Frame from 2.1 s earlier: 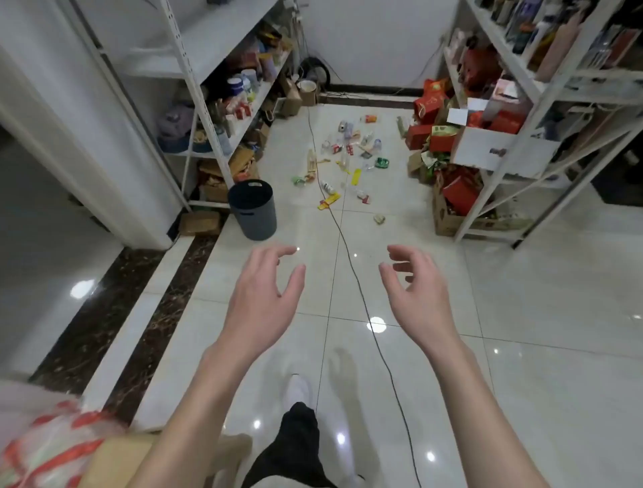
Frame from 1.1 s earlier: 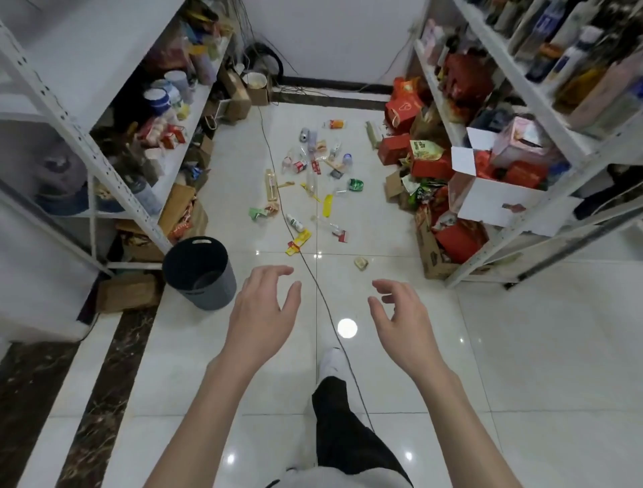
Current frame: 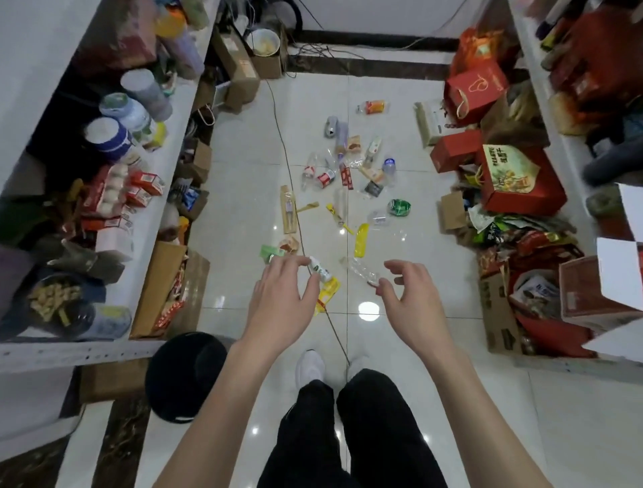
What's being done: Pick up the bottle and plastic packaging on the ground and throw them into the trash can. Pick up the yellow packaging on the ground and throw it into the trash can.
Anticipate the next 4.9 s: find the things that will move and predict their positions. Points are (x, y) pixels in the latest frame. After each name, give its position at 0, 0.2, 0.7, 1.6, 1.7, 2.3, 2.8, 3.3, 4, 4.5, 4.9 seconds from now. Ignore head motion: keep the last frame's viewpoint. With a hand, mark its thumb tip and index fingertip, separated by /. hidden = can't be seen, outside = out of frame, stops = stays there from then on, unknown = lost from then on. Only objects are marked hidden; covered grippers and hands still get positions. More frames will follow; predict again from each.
small white drink bottle: (320, 270) (320, 270) (320, 270) (317, 265) (316, 263) (256, 260) (180, 346) (208, 363) stops
clear bottle with yellow-green neck: (361, 271) (361, 271) (361, 271) (349, 267) (346, 265) (284, 228) (178, 308) (182, 366) hidden hidden hidden
left hand: (315, 273)/(310, 260) (321, 245)/(316, 236) (328, 252)/(325, 248) (329, 271)/(324, 262) (328, 270)/(324, 261) (272, 262)/(263, 253) (199, 337)/(182, 335) (185, 381)/(168, 387) (256, 277)/(251, 270) (322, 269)/(321, 262) (322, 286)/(319, 279)
right hand: (384, 278)/(385, 263) (379, 256)/(381, 246) (369, 254)/(370, 248) (352, 275)/(356, 261) (348, 272)/(354, 259) (288, 243)/(286, 224) (194, 314)/(177, 301) (179, 369)/(157, 353) (265, 260)/(264, 248) (337, 260)/(340, 251) (335, 279)/(340, 271)

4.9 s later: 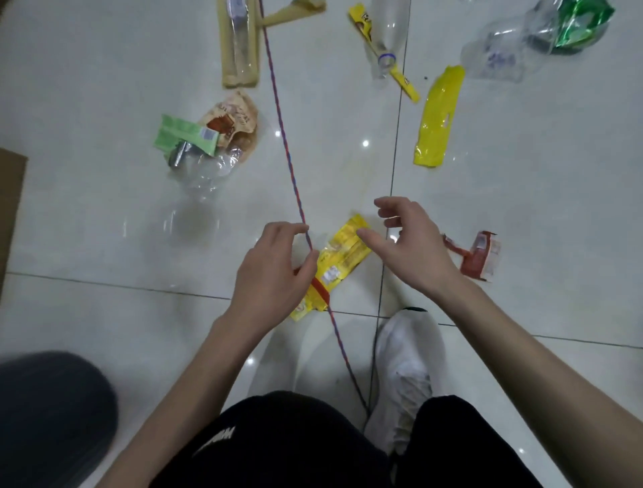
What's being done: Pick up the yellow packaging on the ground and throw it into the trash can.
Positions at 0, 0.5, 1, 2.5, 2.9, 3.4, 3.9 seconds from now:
yellow wrapper with red strip: (334, 264) (340, 256) (341, 259) outside outside outside outside
left hand: (313, 250)/(306, 227) (315, 292)/(296, 262) (312, 292)/(300, 268) outside unknown
right hand: (359, 231)/(374, 203) (352, 250)/(371, 224) (360, 249)/(369, 229) unknown

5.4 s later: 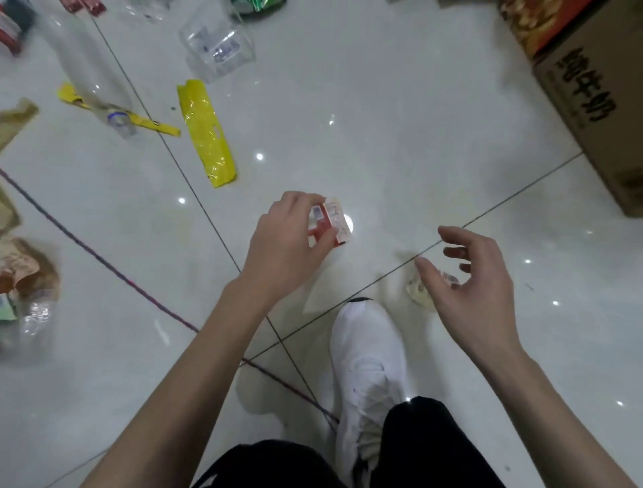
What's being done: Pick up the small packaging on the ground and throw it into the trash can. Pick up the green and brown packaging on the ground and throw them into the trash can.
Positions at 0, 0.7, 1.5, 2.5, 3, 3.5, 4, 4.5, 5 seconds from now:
small red and white packet: (332, 221) (348, 234) (270, 199) hidden hidden hidden hidden hidden hidden
small crumpled beige packet: (425, 290) (434, 291) (401, 225) hidden hidden hidden hidden hidden hidden
left hand: (332, 231)/(322, 203) (353, 250)/(343, 216) (293, 214)/(262, 168) unknown
right hand: (421, 261)/(439, 231) (417, 311)/(450, 276) (374, 241)/(407, 196) unknown

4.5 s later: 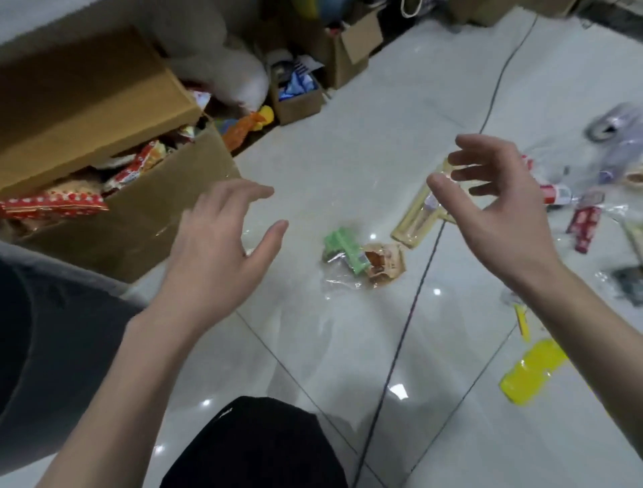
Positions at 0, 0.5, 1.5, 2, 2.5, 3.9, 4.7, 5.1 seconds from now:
light green wrapper: (346, 250) (346, 250) (347, 257) (346, 263) (287, 216) (35, 381) (35, 381) hidden
brown and clear snack wrapper: (383, 263) (383, 263) (383, 261) (381, 265) (369, 207) outside hidden hidden
left hand: (280, 221)/(269, 191) (346, 218)/(339, 200) (345, 248)/(336, 227) (338, 239)/(338, 232) (282, 196)/(282, 182) outside (86, 126)/(76, 103) (403, 139)/(398, 125)
right hand: (436, 175)/(459, 141) (424, 214)/(437, 189) (389, 263)/(402, 251) (399, 263)/(399, 255) (388, 201)/(388, 191) outside (287, 80)/(299, 45) (587, 152)/(607, 134)

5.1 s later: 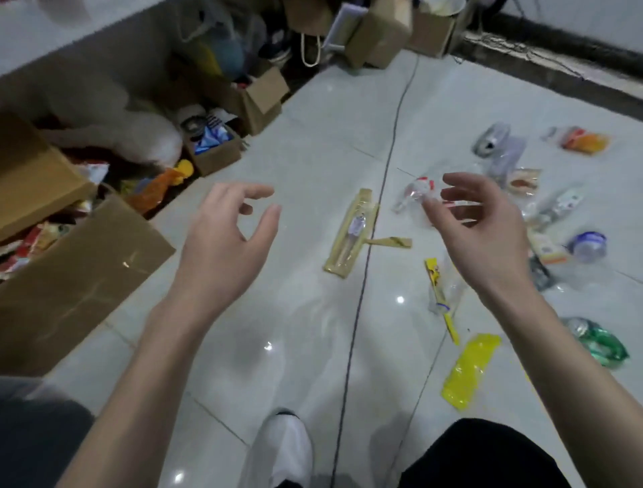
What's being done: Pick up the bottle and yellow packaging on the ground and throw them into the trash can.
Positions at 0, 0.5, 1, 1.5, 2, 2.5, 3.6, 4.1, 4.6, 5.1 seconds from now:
clear bottle with blue neck ring: (450, 285) (450, 285) (450, 285) (450, 285) (450, 285) (460, 270) (420, 241) (289, 154) outside outside
plain bright yellow wrapper: (470, 370) (470, 370) (470, 370) (470, 370) (476, 362) (474, 362) (483, 293) (374, 184) (101, 190) outside
left hand: (274, 203)/(271, 189) (445, 240)/(446, 227) (494, 294)/(497, 282) (469, 311)/(470, 295) (458, 316)/(460, 286) (447, 308)/(456, 279) (407, 259)/(405, 235) (268, 193)/(254, 159) outside outside
right hand: (428, 194)/(442, 176) (614, 222)/(638, 205) (582, 335)/(605, 327) (515, 359)/(533, 356) (461, 371)/(482, 371) (453, 373)/(480, 373) (475, 310)/(500, 300) (366, 208)/(389, 183) (104, 229)/(109, 185) outside

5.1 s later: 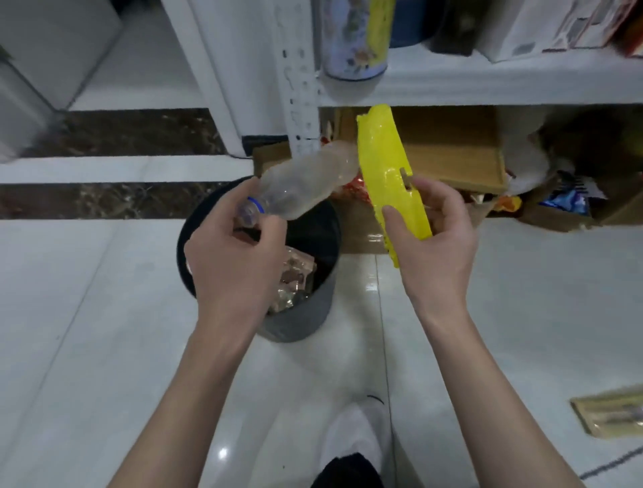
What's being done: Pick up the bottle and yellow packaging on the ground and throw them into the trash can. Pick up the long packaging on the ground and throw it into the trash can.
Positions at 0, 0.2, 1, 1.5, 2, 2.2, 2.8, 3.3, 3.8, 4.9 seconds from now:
clear bottle with blue neck ring: (301, 182) (224, 198) (285, 267) (323, 310) hidden hidden hidden hidden hidden hidden
plain bright yellow wrapper: (390, 179) (324, 185) (289, 290) (289, 290) hidden hidden hidden hidden hidden hidden
long tan bread wrapper: (610, 414) (610, 414) (610, 414) (610, 414) (610, 414) (610, 414) (610, 414) outside (632, 399) (583, 262)
left hand: (265, 220)/(262, 181) (201, 231)/(194, 198) (268, 217)/(256, 195) (508, 238)/(507, 210) outside outside outside (617, 448)/(632, 418) (602, 434)/(608, 407) (569, 325)/(566, 293)
right hand: (386, 208)/(413, 179) (322, 214)/(341, 184) (356, 221)/(372, 195) (599, 283)/(634, 265) outside outside outside outside outside outside

